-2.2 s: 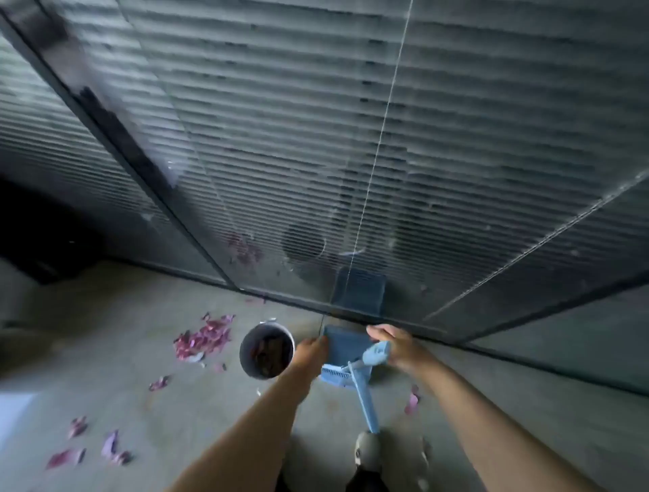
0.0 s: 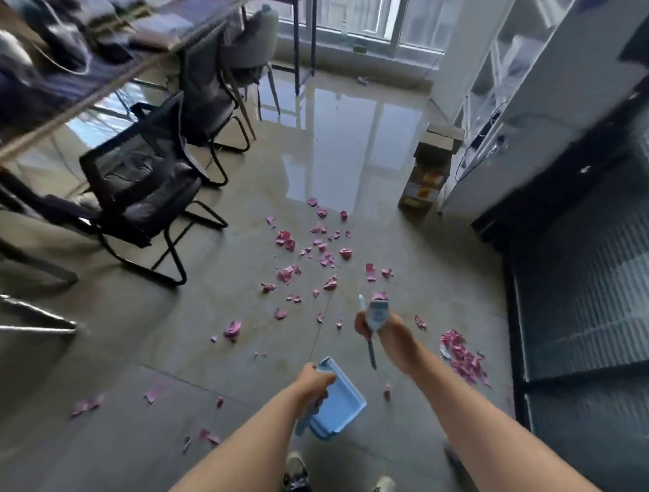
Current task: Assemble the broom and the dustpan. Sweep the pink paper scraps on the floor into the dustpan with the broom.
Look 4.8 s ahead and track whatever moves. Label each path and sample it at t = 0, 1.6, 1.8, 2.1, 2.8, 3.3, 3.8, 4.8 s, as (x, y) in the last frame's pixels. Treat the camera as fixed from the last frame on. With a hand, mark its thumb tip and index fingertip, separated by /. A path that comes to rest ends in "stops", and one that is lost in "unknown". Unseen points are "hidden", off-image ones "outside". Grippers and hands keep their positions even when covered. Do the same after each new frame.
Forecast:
blue broom with metal handle: (369, 340) hidden outside hidden hidden hidden hidden hidden

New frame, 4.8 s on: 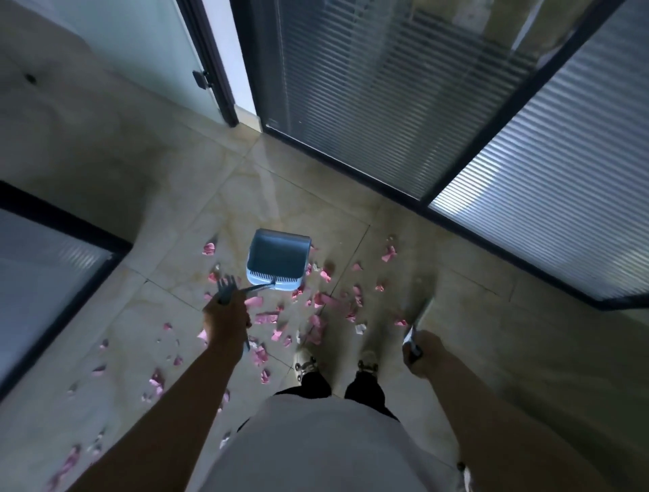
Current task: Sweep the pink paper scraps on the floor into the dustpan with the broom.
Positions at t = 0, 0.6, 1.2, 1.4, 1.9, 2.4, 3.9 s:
blue long-handled dustpan: (278, 260) (275, 266) (270, 291) (253, 330) (221, 420) (284, 413) (379, 474)
blue broom with metal handle: (414, 330) (415, 268) (412, 235) (375, 252) (331, 318) (363, 277) (391, 312)
bunch of pink paper scraps: (324, 304) (337, 274) (337, 273) (323, 283) (305, 330) (342, 321) (370, 366)
left hand: (243, 292)/(246, 297) (249, 284)/(248, 280) (236, 367)/(237, 371) (223, 409)/(223, 415) (203, 477)/(207, 476) (285, 491)/outside outside
right hand: (412, 338)/(414, 338) (425, 288)/(421, 291) (403, 267)/(399, 269) (375, 283)/(373, 283) (367, 333)/(374, 339) (402, 281)/(410, 290) (458, 296)/(456, 293)

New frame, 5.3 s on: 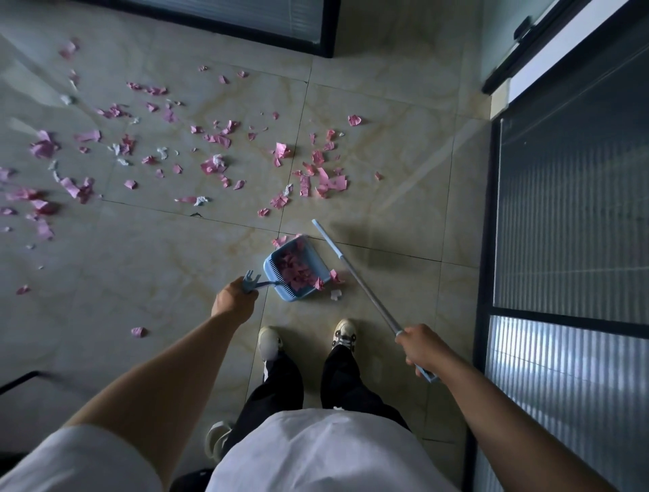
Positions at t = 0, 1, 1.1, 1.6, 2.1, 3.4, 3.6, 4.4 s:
blue long-handled dustpan: (294, 270) (281, 282) (279, 283) (273, 297) (275, 297) (214, 295) (201, 307) (93, 417)
blue broom with metal handle: (360, 281) (342, 285) (355, 287) (320, 319) (333, 291) (285, 282) (246, 317) (105, 343)
bunch of pink paper scraps: (298, 270) (281, 282) (280, 284) (274, 298) (277, 298) (215, 296) (203, 307) (93, 417)
left hand: (254, 290)/(253, 283) (243, 311)/(243, 299) (239, 316)/(240, 303) (241, 325)/(244, 315) (233, 328)/(234, 317) (173, 333)/(172, 330) (165, 346)/(163, 343) (83, 470)/(74, 476)
right hand: (405, 339)/(401, 351) (391, 347)/(389, 357) (395, 344)/(393, 354) (351, 361)/(349, 373) (366, 346)/(362, 357) (331, 326)/(331, 335) (300, 346)/(298, 355) (158, 346)/(156, 349)

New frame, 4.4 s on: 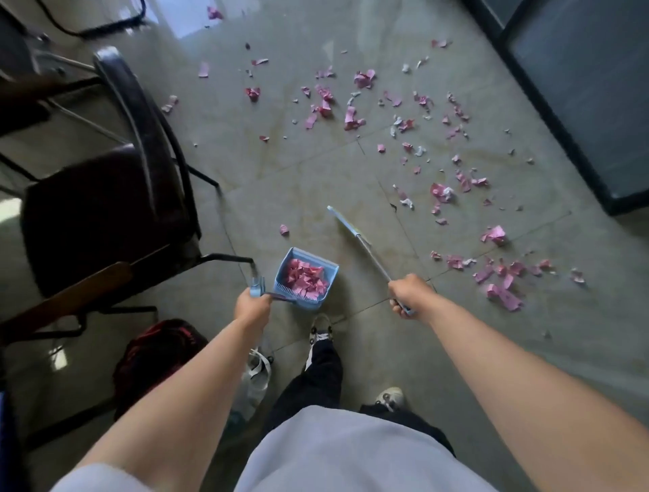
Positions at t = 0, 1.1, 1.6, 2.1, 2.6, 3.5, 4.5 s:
blue long-handled dustpan: (305, 279) (263, 226) (282, 103) (236, 50) (196, 25) outside (200, 34)
blue broom with metal handle: (371, 254) (341, 197) (340, 83) outside outside outside outside
bunch of pink paper scraps: (305, 279) (263, 226) (281, 103) (235, 49) (193, 26) outside (198, 34)
left hand: (268, 299)/(269, 298) (257, 235)/(256, 238) (252, 128)/(249, 118) (207, 58)/(208, 59) (169, 26)/(170, 46) (177, 4)/(180, 12) (197, 47)/(196, 60)
right hand: (394, 292)/(393, 293) (395, 222)/(393, 233) (380, 110)/(385, 117) (326, 19)/(327, 20) outside outside outside

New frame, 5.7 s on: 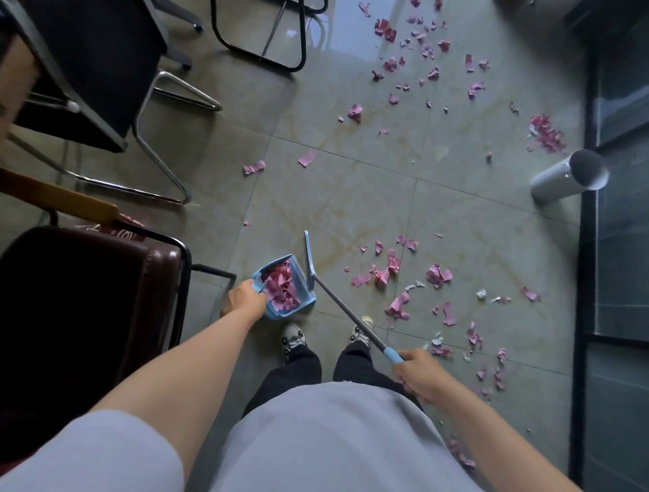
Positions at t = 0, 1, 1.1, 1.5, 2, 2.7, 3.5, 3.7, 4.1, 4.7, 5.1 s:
blue long-handled dustpan: (283, 287) (263, 200) (258, 189) (248, 187) (246, 193) (234, 186) (302, 85) (328, 48) outside outside outside
blue broom with metal handle: (338, 302) (354, 131) (346, 106) (286, 90) (269, 127) (272, 129) (374, 85) (389, 67) (400, 26) (526, 29) (601, 56)
bunch of pink paper scraps: (281, 287) (260, 200) (255, 189) (246, 188) (247, 193) (234, 184) (301, 84) (328, 46) outside outside outside
left hand: (260, 292)/(257, 288) (225, 216)/(222, 224) (226, 209)/(224, 219) (229, 215)/(230, 222) (231, 194)/(231, 206) (231, 199)/(224, 210) (276, 107)/(271, 100) (302, 59)/(299, 52) outside outside outside
right hand: (402, 374)/(395, 374) (379, 165)/(381, 165) (372, 139)/(372, 139) (308, 113)/(309, 122) (316, 125)/(309, 131) (337, 112)/(334, 125) (404, 117)/(407, 122) (421, 104)/(426, 107) (440, 53)/(443, 52) (540, 64)/(545, 63) (602, 90)/(609, 88)

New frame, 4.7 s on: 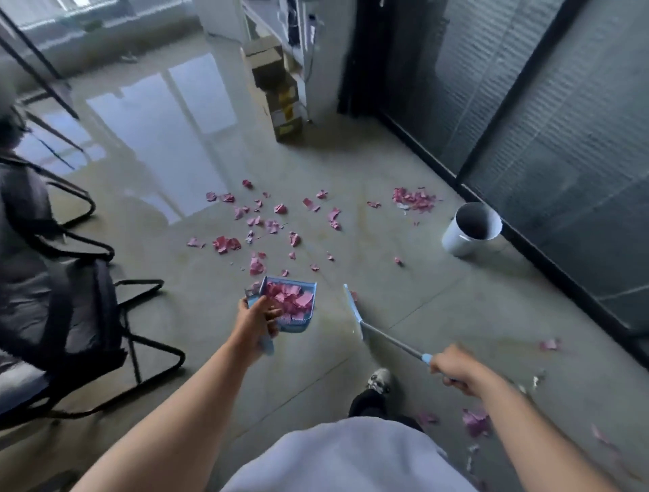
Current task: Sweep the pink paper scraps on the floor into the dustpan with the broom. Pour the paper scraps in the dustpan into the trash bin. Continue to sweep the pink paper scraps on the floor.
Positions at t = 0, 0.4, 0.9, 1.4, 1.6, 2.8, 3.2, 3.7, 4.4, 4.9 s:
blue long-handled dustpan: (288, 304) (404, 226) (478, 146) (519, 123) (529, 128) (539, 132) (525, 130) (438, 131) (405, 116) (459, 110)
blue broom with metal handle: (380, 334) (463, 292) (492, 276) (479, 285) (479, 292) (487, 284) (488, 286) (463, 223) (467, 146) (507, 140)
bunch of pink paper scraps: (289, 300) (407, 222) (481, 144) (523, 124) (536, 129) (479, 226) stops
left hand: (270, 308)/(264, 302) (375, 200)/(385, 217) (480, 153)/(472, 163) (526, 177)/(512, 176) (528, 194)/(517, 189) (507, 226)/(503, 215) (529, 158)/(512, 162) (430, 139)/(423, 144) (403, 116)/(400, 121) (439, 104)/(440, 106)
right hand: (431, 372)/(437, 376) (503, 334)/(512, 341) (507, 318)/(514, 322) (478, 325)/(473, 338) (477, 332)/(475, 347) (487, 331)/(488, 344) (485, 327)/(485, 341) (475, 248)/(474, 263) (474, 182)/(473, 182) (501, 161)/(499, 157)

